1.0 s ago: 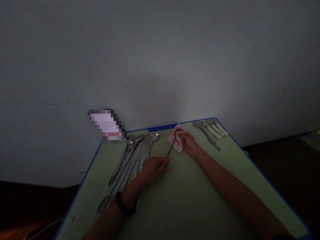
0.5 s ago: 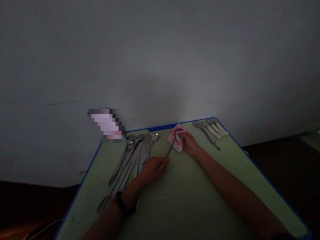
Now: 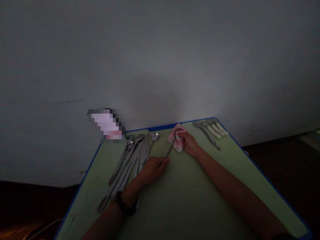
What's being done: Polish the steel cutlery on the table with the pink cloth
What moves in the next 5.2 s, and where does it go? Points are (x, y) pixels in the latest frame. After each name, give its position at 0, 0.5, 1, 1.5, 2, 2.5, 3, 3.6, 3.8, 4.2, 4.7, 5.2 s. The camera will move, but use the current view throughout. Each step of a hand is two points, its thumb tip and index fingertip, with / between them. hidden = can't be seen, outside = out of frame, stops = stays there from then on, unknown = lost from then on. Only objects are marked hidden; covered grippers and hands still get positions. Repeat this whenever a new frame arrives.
left hand: (169, 160)/(164, 171) (170, 160)/(164, 171) (169, 160)/(164, 171) (169, 160)/(164, 171) (169, 160)/(164, 171) (169, 159)/(164, 171) (169, 160)/(163, 171) (169, 160)/(163, 171) (169, 160)/(164, 171) (170, 160)/(164, 171) (168, 162)/(162, 173) (168, 164)/(160, 178)
right hand: (178, 135)/(176, 133) (177, 136)/(176, 133) (177, 135)/(176, 133) (178, 136)/(176, 133) (178, 135)/(177, 133) (178, 135)/(176, 133) (177, 135)/(176, 133) (177, 135)/(176, 133) (177, 135)/(176, 133) (177, 135)/(176, 133) (182, 129)/(179, 129) (177, 135)/(175, 136)

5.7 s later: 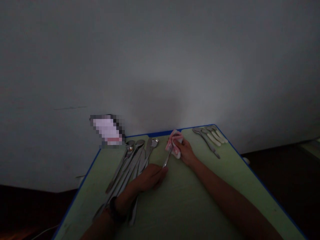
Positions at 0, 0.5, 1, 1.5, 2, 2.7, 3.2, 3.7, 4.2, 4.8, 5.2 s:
left hand: (167, 169)/(158, 187) (167, 166)/(169, 156) (168, 165)/(169, 165) (168, 165)/(170, 164) (169, 167)/(170, 162) (169, 167)/(170, 163) (169, 167)/(170, 164) (170, 167)/(170, 164) (169, 167)/(170, 165) (169, 165)/(170, 167) (169, 166)/(167, 171)

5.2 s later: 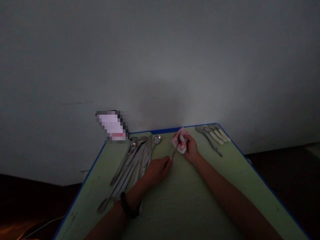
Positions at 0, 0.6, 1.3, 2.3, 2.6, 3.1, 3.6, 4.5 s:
right hand: (184, 135)/(181, 135) (180, 135)/(177, 137) (178, 138)/(176, 136) (178, 137)/(176, 136) (178, 137)/(176, 136) (179, 141)/(177, 136) (178, 141)/(176, 136) (179, 136)/(176, 135)

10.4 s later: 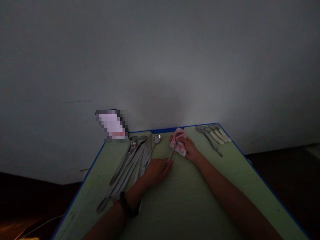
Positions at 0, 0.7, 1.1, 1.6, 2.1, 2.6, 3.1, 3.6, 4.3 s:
pink cloth: (178, 142) (178, 142) (178, 142) (178, 142) (178, 141) (180, 138) (177, 142) (178, 143) (174, 157)
steel spoon: (173, 152) (172, 152) (173, 152) (172, 152) (172, 153) (174, 152) (172, 153) (173, 153) (177, 162)
left hand: (172, 162)/(168, 169) (172, 162)/(169, 169) (172, 162)/(169, 169) (172, 162)/(169, 169) (172, 162)/(169, 169) (172, 164)/(168, 170) (173, 162)/(169, 169) (171, 164)/(169, 169) (160, 151)/(163, 162)
right hand: (177, 140)/(176, 136) (178, 140)/(176, 136) (178, 140)/(176, 136) (178, 140)/(176, 136) (180, 134)/(176, 135) (181, 134)/(176, 136) (182, 136)/(174, 139) (182, 136)/(176, 140) (170, 153)/(171, 160)

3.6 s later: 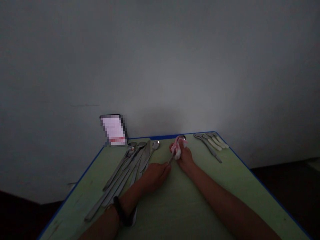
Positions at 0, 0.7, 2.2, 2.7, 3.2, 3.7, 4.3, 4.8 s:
pink cloth: (178, 147) (174, 159) (179, 156) (185, 161) (180, 169) (195, 157) (180, 162) (188, 157)
steel spoon: (173, 157) (176, 164) (173, 161) (176, 165) (174, 167) (179, 160) (171, 163) (177, 156)
left hand: (171, 167)/(168, 174) (160, 153)/(162, 165) (166, 166)/(165, 171) (170, 164)/(165, 175) (173, 168)/(172, 174) (165, 162)/(163, 172) (167, 159)/(165, 171) (162, 153)/(163, 158)
right hand: (181, 139)/(175, 144) (170, 154)/(170, 163) (180, 162)/(183, 161) (185, 169)/(189, 167) (174, 175)/(180, 178) (190, 160)/(191, 163) (178, 168)/(182, 168) (184, 159)/(187, 163)

